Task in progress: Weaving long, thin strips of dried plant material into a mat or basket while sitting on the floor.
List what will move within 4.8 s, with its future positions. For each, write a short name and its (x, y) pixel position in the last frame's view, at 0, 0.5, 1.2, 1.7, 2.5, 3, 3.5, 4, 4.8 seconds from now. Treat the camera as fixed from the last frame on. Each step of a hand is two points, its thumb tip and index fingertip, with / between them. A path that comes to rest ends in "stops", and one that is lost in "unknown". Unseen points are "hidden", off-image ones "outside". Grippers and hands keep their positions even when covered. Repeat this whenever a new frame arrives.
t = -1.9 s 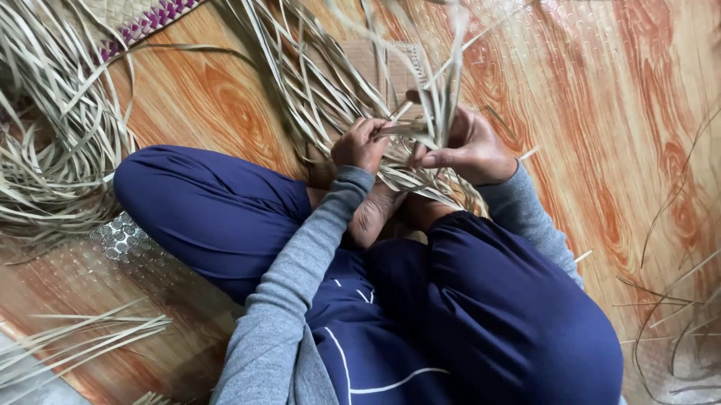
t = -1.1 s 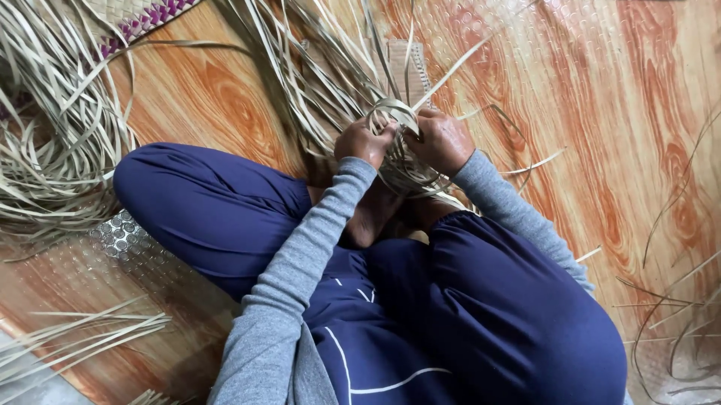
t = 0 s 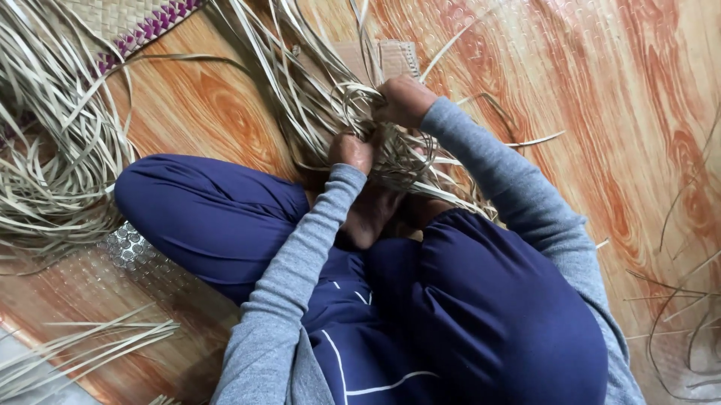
partly woven bunch of dried strips: (370, 121) (371, 126) (376, 127) (379, 132) (378, 129) (375, 133) (364, 138) (360, 135) (372, 125)
left hand: (373, 133)/(365, 146) (382, 132)/(373, 139) (384, 131)/(378, 141) (388, 130)/(384, 128) (387, 132)/(377, 140) (386, 128)/(373, 132) (200, 1)/(226, 28) (276, 108)/(234, 90) (389, 132)/(368, 136)
right hand: (375, 119)/(384, 110) (383, 121)/(390, 118) (395, 146)/(405, 140) (467, 161)/(482, 76) (405, 133)/(412, 125) (390, 215)/(385, 130) (397, 172)/(386, 143) (396, 169)/(398, 160) (466, 205)/(470, 179)

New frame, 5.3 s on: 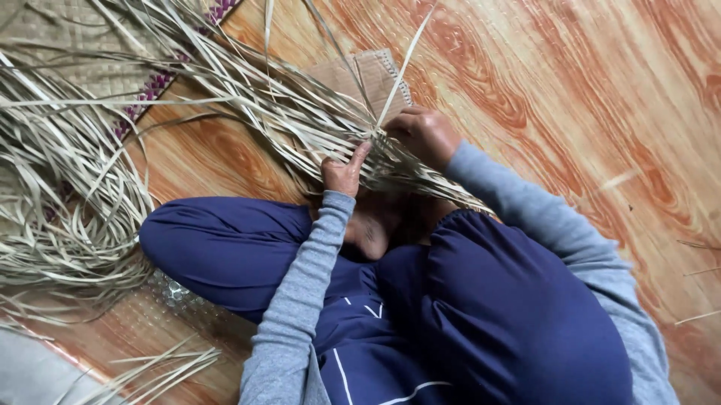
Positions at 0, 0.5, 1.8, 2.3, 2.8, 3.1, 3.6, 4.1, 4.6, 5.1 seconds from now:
left hand: (376, 142)/(360, 151) (373, 150)/(362, 149) (194, 72)/(197, 64) (360, 159)/(357, 155) (348, 154)/(351, 149) (347, 158)/(350, 155) (352, 158)/(354, 154) (358, 154)/(357, 151) (361, 158)/(340, 158) (365, 125)/(348, 142)
right hand: (387, 133)/(390, 132) (379, 134)/(377, 128) (384, 184)/(382, 118) (381, 170)/(390, 108) (356, 141)/(362, 135) (348, 155)/(358, 144) (375, 171)/(379, 153) (384, 177)/(379, 155) (384, 158)/(383, 146) (384, 152)/(387, 143)

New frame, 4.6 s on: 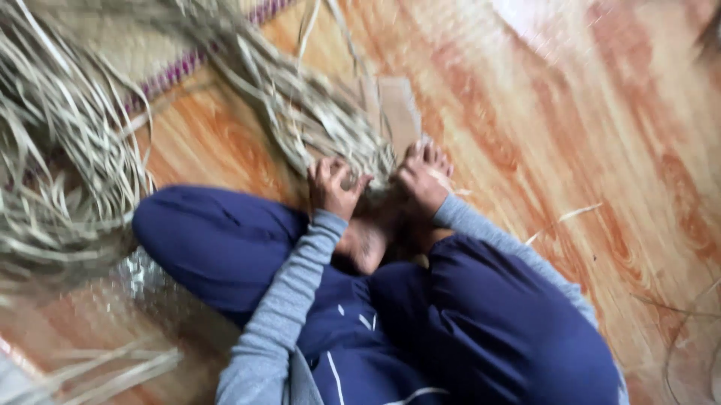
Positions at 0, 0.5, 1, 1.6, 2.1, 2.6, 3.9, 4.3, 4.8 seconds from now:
partly woven bunch of dried strips: (363, 149) (355, 143) (361, 162) (364, 160) (366, 159) (365, 163) (369, 172) (367, 169) (362, 172)
left hand: (372, 175)/(351, 172) (379, 146)/(358, 159) (271, 36)/(224, 54) (359, 163)/(339, 167) (371, 163)/(364, 171) (377, 146)/(356, 169) (369, 185)/(357, 189) (361, 180)/(351, 185) (375, 163)/(354, 171)
right hand: (395, 179)/(395, 168) (390, 175)/(392, 168) (385, 189)/(395, 181) (388, 205)/(391, 172) (379, 189)/(393, 171) (398, 189)/(394, 162) (406, 149)/(403, 145) (387, 162)/(389, 159) (384, 175)/(384, 164)

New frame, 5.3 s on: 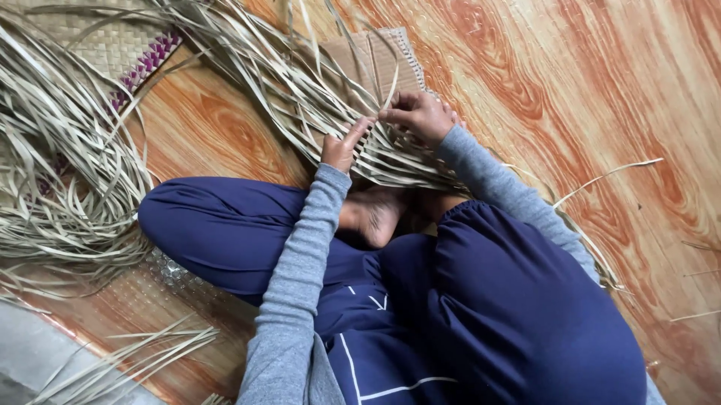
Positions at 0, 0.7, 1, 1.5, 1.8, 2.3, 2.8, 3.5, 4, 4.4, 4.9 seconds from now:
left hand: (366, 119)/(368, 122) (356, 118)/(361, 128) (366, 141)/(351, 162) (382, 140)/(368, 143) (383, 137)/(368, 144) (377, 131)/(354, 158) (397, 128)/(360, 141) (389, 126)/(369, 133) (355, 116)/(362, 134) (386, 125)/(373, 139) (399, 124)/(373, 136)
right hand: (381, 119)/(387, 116) (390, 109)/(394, 100) (384, 120)/(382, 116) (390, 123)/(394, 120) (388, 120)/(395, 120) (390, 117)/(397, 116) (391, 122)/(399, 124) (391, 120)/(397, 121) (394, 117)/(397, 116) (395, 117)/(400, 121) (386, 120)/(397, 113)

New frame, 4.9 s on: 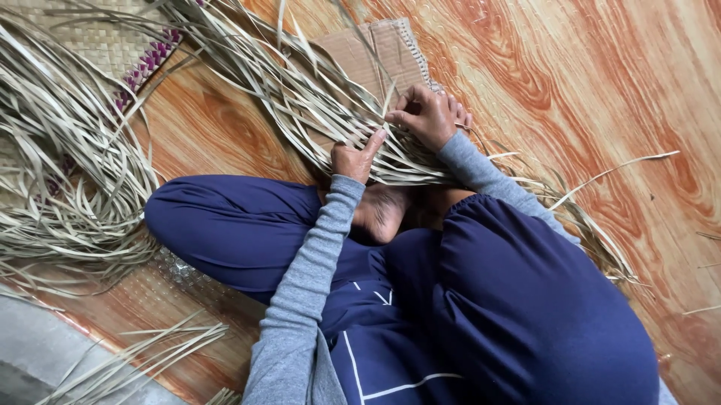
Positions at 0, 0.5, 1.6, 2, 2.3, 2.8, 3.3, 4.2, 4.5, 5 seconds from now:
partly woven bunch of dried strips: (365, 130) (363, 127) (370, 129) (369, 127) (356, 126) (351, 128) (364, 130) stops
left hand: (398, 123)/(373, 135) (398, 131)/(378, 137) (336, 135)/(338, 118) (356, 153)/(357, 150) (358, 158)/(355, 154) (351, 157)/(356, 157) (351, 158)/(351, 155) (359, 152)/(355, 148) (368, 155)/(345, 150) (387, 129)/(374, 135)
right hand: (386, 118)/(398, 111) (392, 127)/(393, 119) (407, 111)/(412, 107) (421, 98)/(417, 91) (362, 146)/(362, 151) (372, 144)/(378, 150) (407, 102)/(404, 96) (392, 120)/(395, 110) (390, 125)/(393, 115) (386, 116)/(389, 128)

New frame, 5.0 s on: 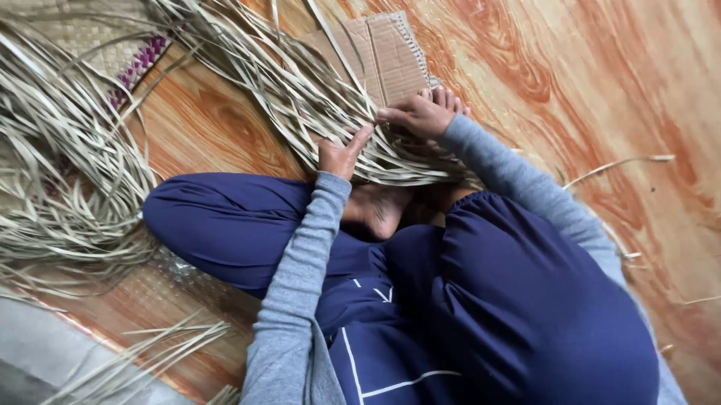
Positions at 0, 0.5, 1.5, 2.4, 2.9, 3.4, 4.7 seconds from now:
left hand: (379, 125)/(367, 132) (376, 131)/(363, 131) (367, 135)/(362, 133) (376, 134)/(363, 136) (385, 138)/(366, 142) (334, 89)/(293, 98) (372, 136)/(366, 156)
right hand: (378, 114)/(382, 125) (371, 115)/(376, 113) (394, 135)/(401, 134) (394, 150)/(395, 137) (391, 197)/(395, 165) (398, 171)/(396, 147) (384, 132)/(389, 124)

